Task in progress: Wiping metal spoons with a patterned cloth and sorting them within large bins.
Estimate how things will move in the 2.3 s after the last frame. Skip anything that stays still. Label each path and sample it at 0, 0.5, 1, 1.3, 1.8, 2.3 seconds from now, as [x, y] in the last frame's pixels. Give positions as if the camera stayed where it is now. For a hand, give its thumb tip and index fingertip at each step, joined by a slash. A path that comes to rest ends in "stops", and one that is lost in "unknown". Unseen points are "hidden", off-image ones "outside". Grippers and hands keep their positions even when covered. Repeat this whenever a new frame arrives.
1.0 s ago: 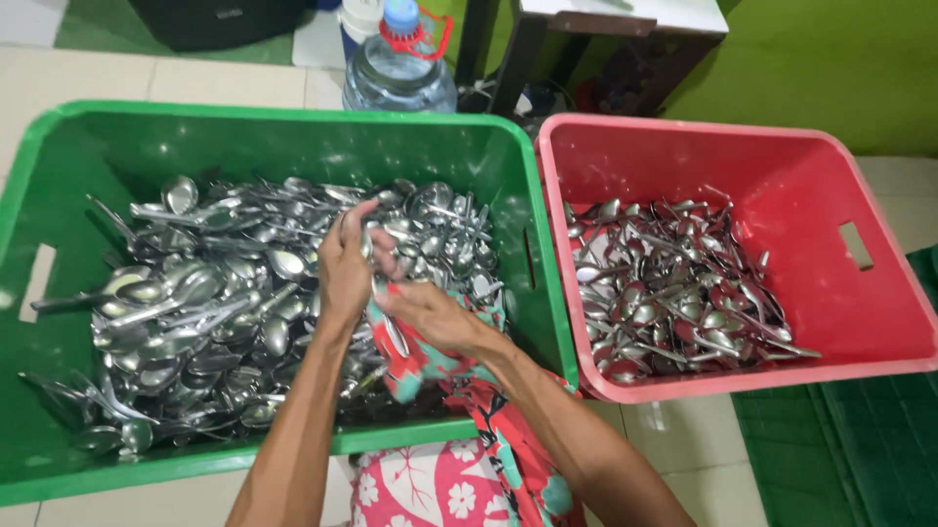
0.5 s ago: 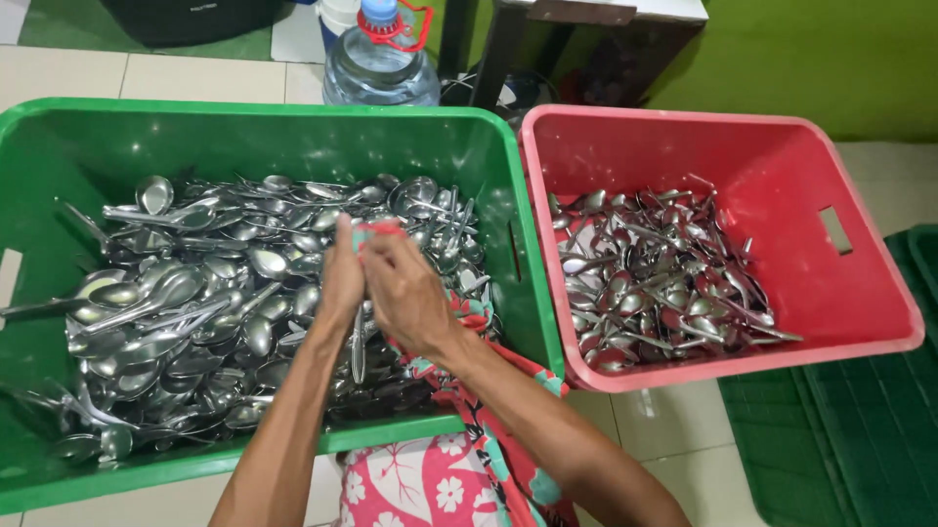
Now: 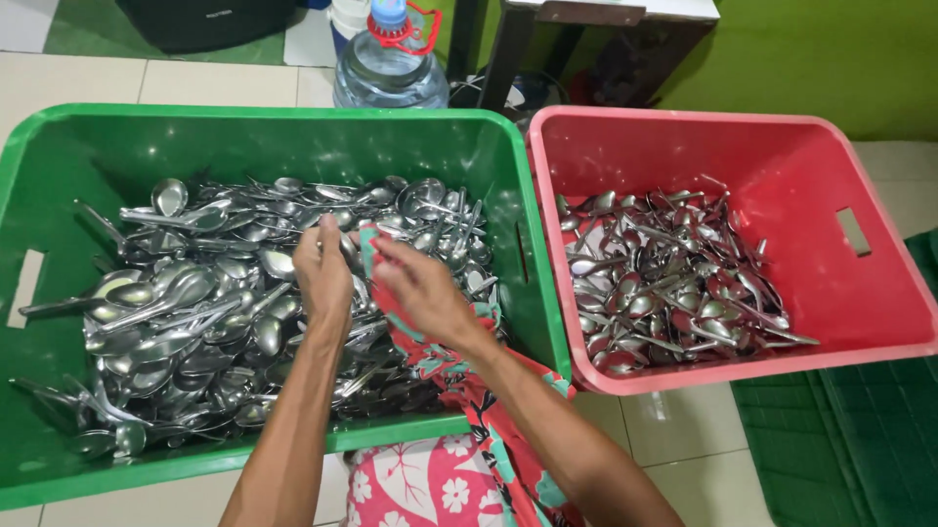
red floral cloth: [447, 366] [467, 371] [483, 370] [486, 390] [462, 374] [471, 355]
metal spoon: [352, 256] [301, 245] hidden hidden hidden hidden
metal spoon: hidden hidden hidden hidden [428, 232] [409, 236]
left hand: [325, 213]/[345, 237] [235, 242]/[256, 211] [473, 250]/[470, 248] [461, 270]/[458, 273] [423, 223]/[419, 220] [397, 248]/[407, 257]
right hand: [385, 261]/[382, 261] [384, 341]/[388, 335] [376, 345]/[385, 352] [391, 338]/[402, 344] [391, 324]/[401, 332] [441, 232]/[424, 201]

